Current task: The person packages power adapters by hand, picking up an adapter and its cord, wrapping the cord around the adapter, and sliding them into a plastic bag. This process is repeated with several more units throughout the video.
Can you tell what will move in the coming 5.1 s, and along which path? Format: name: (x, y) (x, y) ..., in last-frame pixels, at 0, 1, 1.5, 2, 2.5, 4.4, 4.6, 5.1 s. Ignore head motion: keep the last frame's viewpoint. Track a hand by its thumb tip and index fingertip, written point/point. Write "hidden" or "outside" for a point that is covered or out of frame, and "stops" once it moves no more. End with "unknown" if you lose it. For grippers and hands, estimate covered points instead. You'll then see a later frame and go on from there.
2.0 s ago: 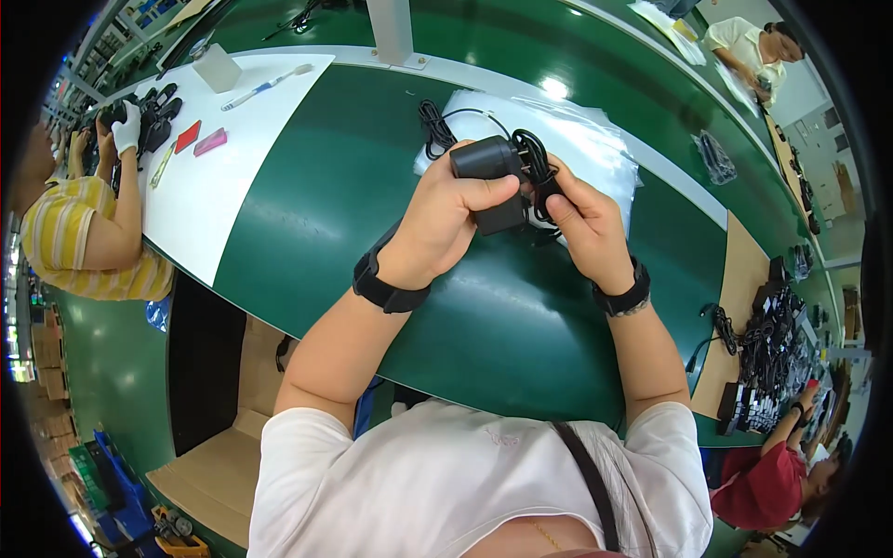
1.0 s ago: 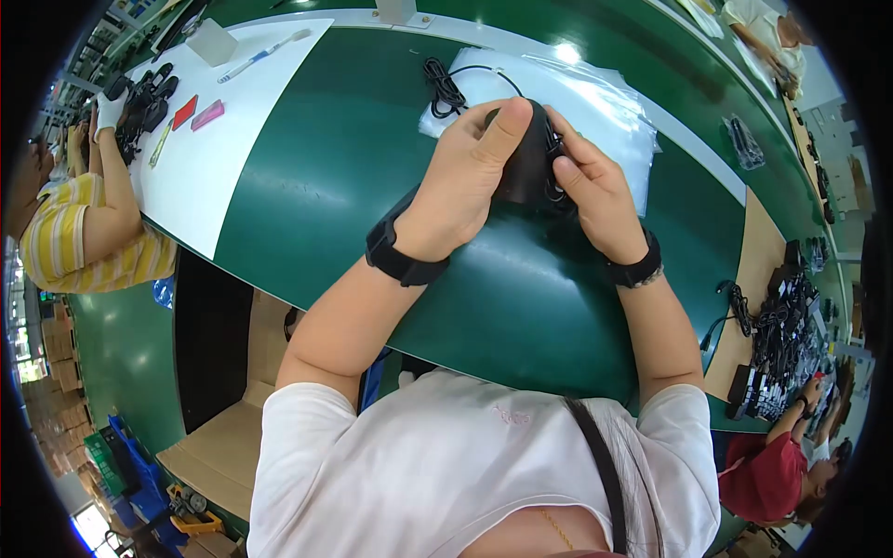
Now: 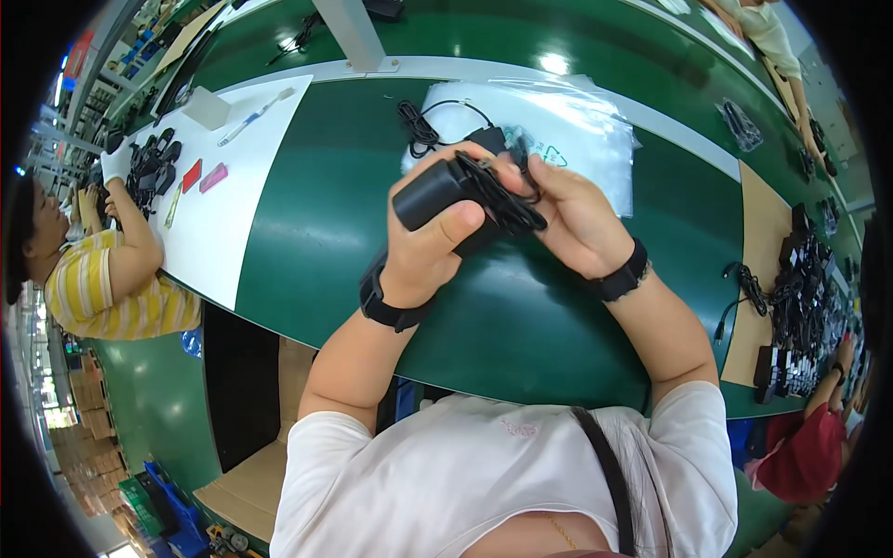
black power adapter with cord: (449, 202) (703, 192) (697, 188) (702, 182) (707, 190) (599, 152) (587, 160) (534, 163)
clear plastic bag: (537, 137) (537, 137) (544, 145) (542, 146) (545, 162) (631, 186) (620, 184) (580, 167)
left hand: (476, 205)/(482, 147) (610, 199)/(583, 158) (601, 186)/(586, 179) (599, 185)/(580, 185) (600, 209)/(568, 207) (613, 156)/(602, 148) (609, 179)/(607, 165) (565, 183)/(561, 151)
right hand: (532, 158)/(499, 164) (707, 194)/(699, 191) (701, 195)/(701, 184) (717, 195)/(700, 188) (726, 201)/(692, 181) (615, 176)/(625, 143) (615, 179)/(609, 143) (648, 162)/(628, 128)

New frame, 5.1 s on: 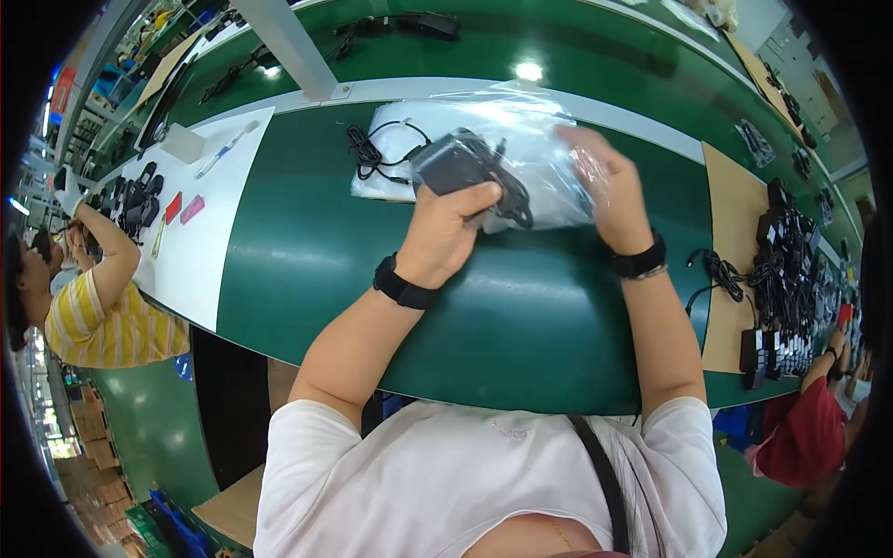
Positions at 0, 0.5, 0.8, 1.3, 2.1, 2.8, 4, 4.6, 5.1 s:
black power adapter with cord: (463, 173) (465, 172) (478, 185) (511, 200) (514, 215) (620, 53) hidden (651, 86) (651, 86)
clear plastic bag: (509, 170) (511, 145) (513, 164) (523, 187) (519, 206) (615, 54) hidden (651, 86) (651, 86)
black power adapter with cord: (438, 25) (438, 25) (438, 25) (438, 25) (438, 25) (438, 25) (420, 110) (269, 95) (351, 85)
left hand: (495, 188)/(490, 158) (493, 185)/(481, 152) (512, 196)/(505, 157) (507, 178)/(497, 180) (485, 166)/(491, 181) (414, 149)/(409, 140) (493, 143)/(398, 31) (233, 76)/(234, 64) (365, 54)/(348, 25)
right hand: (580, 156)/(563, 125) (608, 140)/(614, 96) (555, 170)/(510, 155) (535, 189)/(523, 179) (555, 176)/(521, 189) (614, 64)/(610, 51) (421, 123)/outside (549, 186)/(492, 166) (594, 125)/(552, 105)

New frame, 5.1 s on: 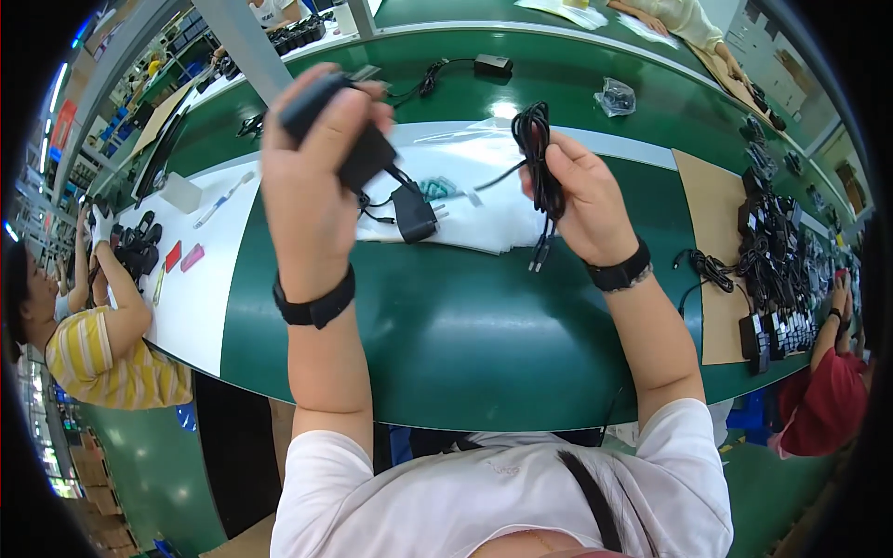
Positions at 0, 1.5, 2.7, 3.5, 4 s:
black power adapter with cord: (339, 130) (487, 216) (687, 95) (662, 84) (689, 74)
clear plastic bag: (460, 188) (460, 188) (448, 190) (446, 195) (434, 195)
left hand: (352, 99)/(334, 75) (532, 228)/(475, 171) (501, 202)/(484, 194) (470, 183)/(454, 193) (455, 158)/(435, 177)
right hand: (554, 143)/(517, 132) (527, 167)/(492, 170) (718, 112)/(692, 94) (697, 105)/(656, 82) (713, 109)/(676, 86)

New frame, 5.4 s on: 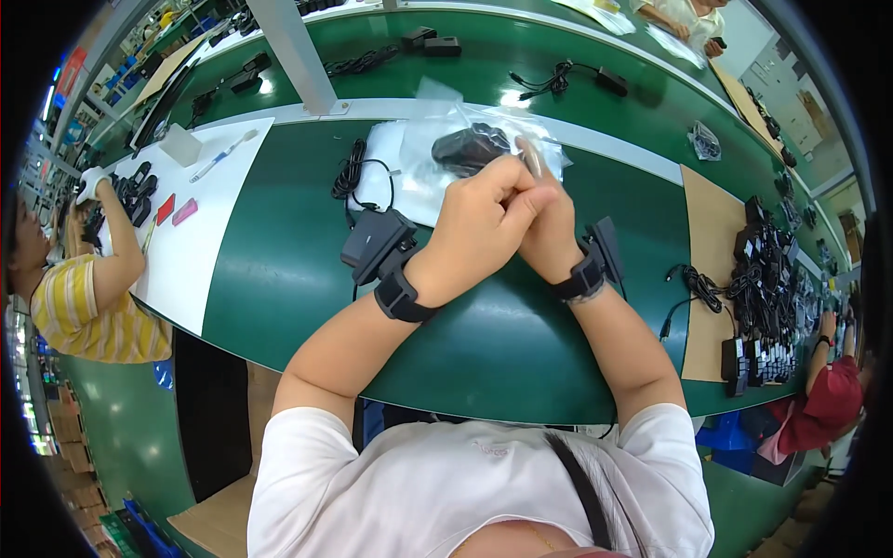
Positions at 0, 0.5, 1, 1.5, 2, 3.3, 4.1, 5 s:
black power adapter with cord: (470, 149) (538, 127) (503, 142) (500, 150) (499, 152) (448, 143) (476, 163) (505, 189)
clear plastic bag: (467, 137) (537, 120) (508, 146) (499, 155) (513, 156) (472, 144) (509, 142) (526, 166)
left hand: (545, 193)/(526, 199) (548, 193)/(524, 170) (512, 147)/(518, 146) (484, 130)/(457, 103) (515, 162)/(503, 145) (472, 146)/(468, 127) (499, 179)/(494, 135) (492, 165)/(476, 173)
right hand: (505, 185)/(522, 139) (543, 152)/(572, 111) (510, 179)/(530, 133) (521, 177)/(531, 133) (509, 189)/(535, 130) (533, 163)/(532, 138) (556, 143)/(539, 143) (544, 158)/(504, 155)

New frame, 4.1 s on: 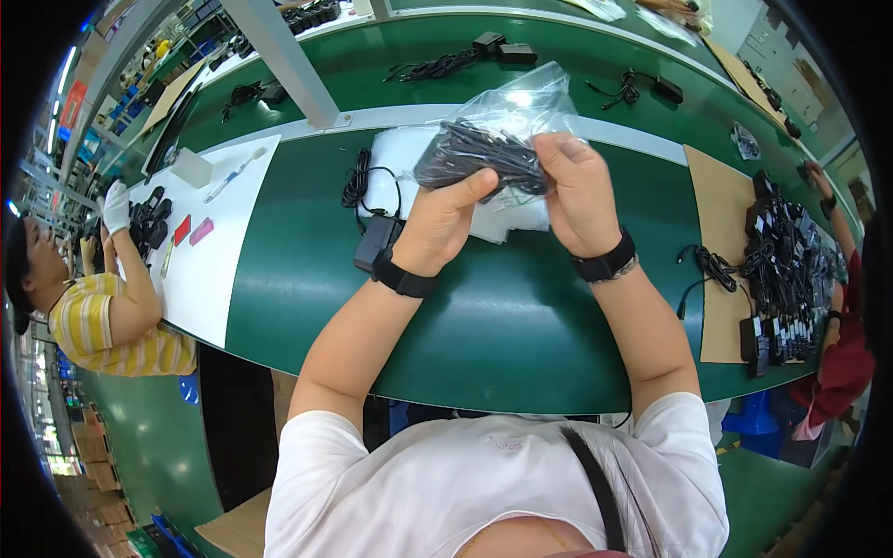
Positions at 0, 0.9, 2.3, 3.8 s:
black power adapter with cord: (474, 160) (502, 186) (495, 194) (636, 88)
clear plastic bag: (502, 137) (518, 161) (498, 173) (636, 86)
left hand: (497, 173)/(489, 133) (487, 160)/(474, 170) (485, 144)/(495, 159) (353, 188)/(370, 198)
right hand: (549, 134)/(534, 136) (538, 149)/(501, 150) (534, 163)/(521, 164) (608, 97)/(619, 90)

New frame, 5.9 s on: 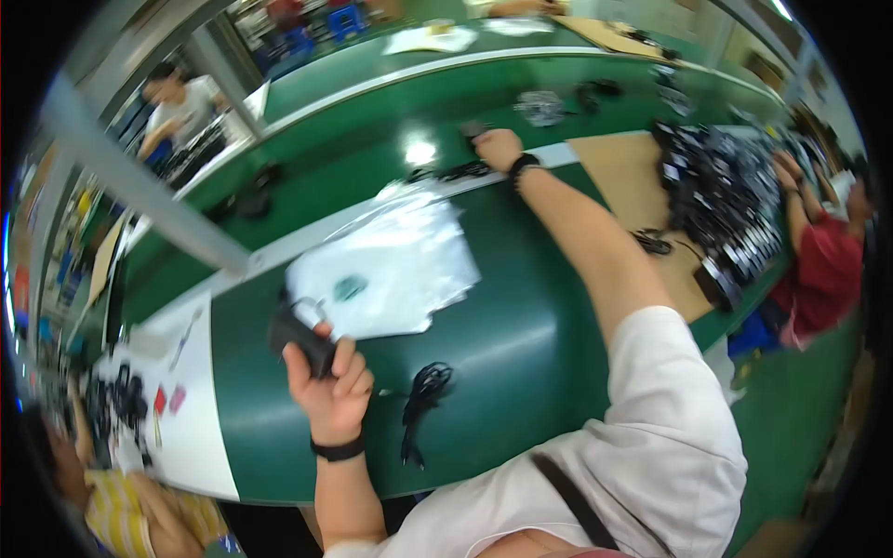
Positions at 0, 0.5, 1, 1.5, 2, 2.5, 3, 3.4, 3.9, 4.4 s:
black power adapter with cord: (301, 342) (300, 363) (293, 231) (383, 278) (403, 275) (403, 251) (355, 244) (365, 264) (385, 261) (375, 268)
black power adapter with cord: (476, 135) (643, 144) (641, 155) stops
left hand: (284, 346)/(323, 327) (298, 373)/(326, 321) (242, 289)/(266, 204) (394, 294)/(382, 278) (396, 273)/(391, 254) (366, 268)/(351, 257) (308, 275)/(272, 250) (387, 270)/(313, 248) (397, 271)/(335, 268) (379, 276)/(330, 266)
right hand: (477, 148)/(479, 140) (658, 144)/(652, 130) (460, 370)/(386, 242) (404, 233)/(400, 215) (407, 228)/(395, 212) (399, 263)/(384, 230) (402, 231)/(386, 221) (412, 225)/(394, 215) (396, 279)/(383, 234) (408, 291)/(376, 231)

